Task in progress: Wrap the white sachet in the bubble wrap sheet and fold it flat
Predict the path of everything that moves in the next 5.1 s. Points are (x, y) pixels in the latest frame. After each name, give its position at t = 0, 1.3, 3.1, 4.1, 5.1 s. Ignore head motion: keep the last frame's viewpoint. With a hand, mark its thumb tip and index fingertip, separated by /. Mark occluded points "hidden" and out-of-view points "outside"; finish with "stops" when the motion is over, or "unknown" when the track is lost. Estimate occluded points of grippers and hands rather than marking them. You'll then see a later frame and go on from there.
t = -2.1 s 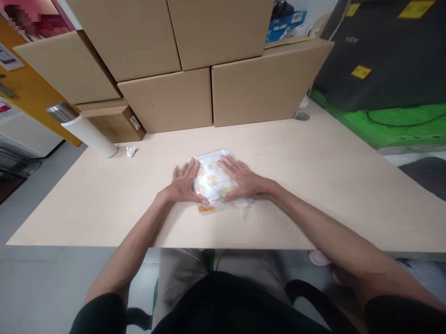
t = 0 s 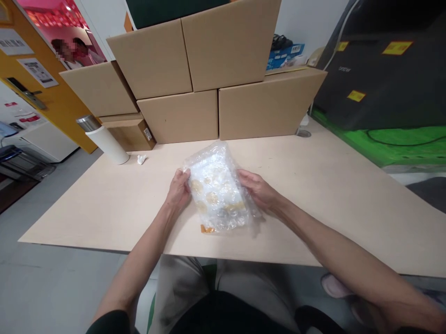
white sachet with yellow print: (216, 189) (200, 192) (169, 192) (196, 188) (230, 170)
clear bubble wrap sheet: (220, 190) (227, 182) (214, 185) (214, 179) (231, 169)
left hand: (193, 169)/(187, 173) (205, 218)/(197, 189) (150, 199)/(145, 202) (208, 181)/(207, 188) (238, 176)/(237, 163)
right hand: (235, 176)/(227, 174) (245, 173)/(247, 170) (245, 166)/(245, 155) (211, 178)/(210, 177) (241, 167)/(240, 163)

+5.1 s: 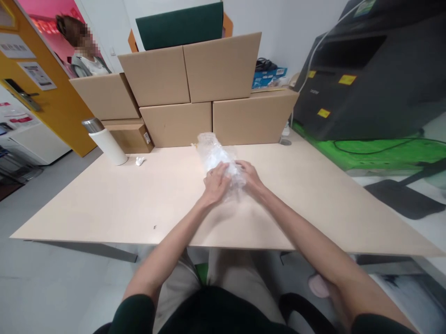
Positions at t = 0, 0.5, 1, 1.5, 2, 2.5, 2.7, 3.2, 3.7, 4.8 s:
white sachet with yellow print: (222, 171) (223, 172) (221, 193) (207, 183) (206, 184) (207, 186) (206, 184) (206, 185) (206, 185) (206, 180)
clear bubble wrap sheet: (223, 170) (226, 170) (227, 200) (210, 188) (209, 190) (211, 191) (210, 189) (211, 190) (209, 189) (208, 185)
left hand: (229, 175)/(228, 165) (238, 183)/(236, 174) (178, 165)/(207, 173) unknown
right hand: (231, 169)/(231, 166) (225, 163)/(230, 162) (229, 174)/(227, 169) (217, 174)/(216, 166) (212, 201)/(211, 172) (213, 204)/(211, 173) (207, 193)/(206, 167) (205, 185)/(208, 166) (226, 170)/(228, 171) (222, 173)/(216, 166)

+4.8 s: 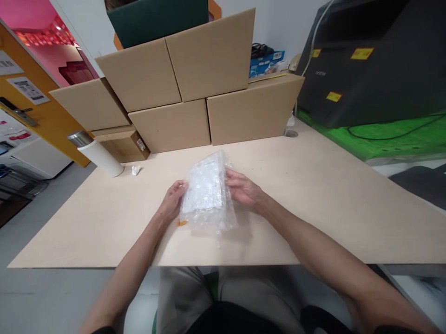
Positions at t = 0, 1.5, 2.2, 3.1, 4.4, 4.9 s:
white sachet with yellow print: (206, 187) (185, 195) (188, 196) (156, 206) (183, 196) (182, 199)
clear bubble wrap sheet: (208, 193) (211, 185) (197, 191) (202, 192) (199, 191) (205, 189)
left hand: (188, 185)/(187, 185) (184, 220)/(191, 213) (129, 227)/(112, 219) (139, 220)/(140, 232) (177, 193)/(188, 195) (176, 200)/(165, 192)
right hand: (223, 181)/(216, 172) (234, 178)/(232, 174) unknown

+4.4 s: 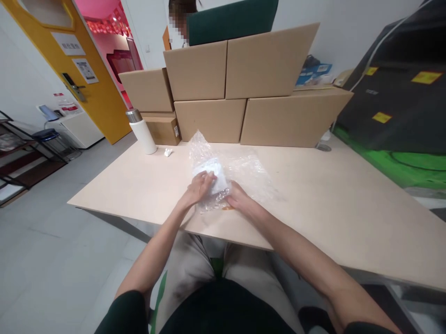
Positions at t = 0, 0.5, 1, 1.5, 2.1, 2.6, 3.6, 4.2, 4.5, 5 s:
white sachet with yellow print: (211, 178) (208, 181) (243, 171) (244, 171) (244, 171) (251, 185) (236, 179) (239, 179) stops
clear bubble wrap sheet: (227, 176) (232, 177) (248, 170) (248, 170) (247, 170) (254, 182) (238, 184) (242, 186) stops
left hand: (211, 172)/(216, 179) (205, 180)/(194, 172) (248, 178)/(250, 168) (256, 188)/(261, 180) (254, 190)/(262, 183) (250, 177)/(241, 151) (230, 168)/(215, 155) (236, 193)/(230, 165) (232, 202)/(230, 165) (230, 202)/(230, 166)

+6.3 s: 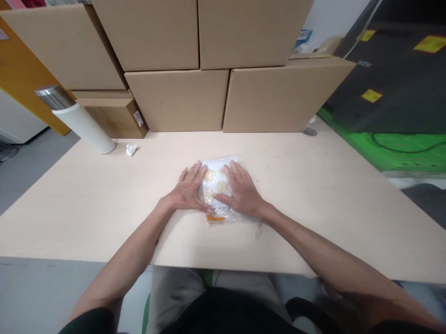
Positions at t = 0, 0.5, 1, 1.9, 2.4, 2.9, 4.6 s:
white sachet with yellow print: (219, 185) (221, 182) (226, 183) (233, 188) (241, 191) (211, 187) (174, 190)
clear bubble wrap sheet: (224, 190) (225, 188) (230, 190) (233, 185) (244, 195) (232, 182) (229, 185)
left hand: (211, 211)/(208, 165) (210, 198)/(202, 163) (209, 174)/(199, 177) (210, 161)/(204, 149) (284, 233)/(286, 194) (190, 202)/(184, 178) (154, 205)/(150, 216)
right hand: (215, 196)/(222, 165) (212, 193)/(221, 164) (244, 164)/(244, 171) (247, 166)/(239, 168) (249, 184)/(240, 175) (250, 169)/(248, 168) (264, 167)/(268, 167)

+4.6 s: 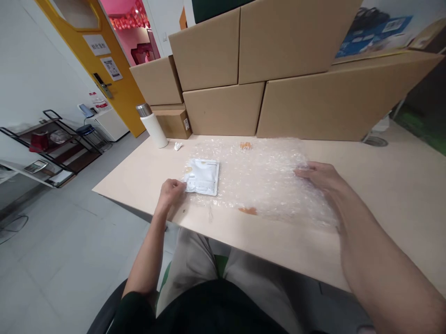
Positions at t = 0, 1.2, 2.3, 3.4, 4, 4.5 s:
white sachet with yellow print: (203, 176) (207, 174) (256, 175) (284, 194) (255, 174) (253, 174)
clear bubble wrap sheet: (251, 180) (245, 173) (269, 164) (287, 198) (259, 182) (257, 183)
left hand: (186, 184)/(183, 191) (200, 167)/(203, 171) (249, 167)/(248, 155) (263, 165)/(265, 151) (241, 163)/(228, 150) (246, 188)/(241, 158)
right hand: (294, 170)/(299, 170) (212, 163)/(202, 175) unknown

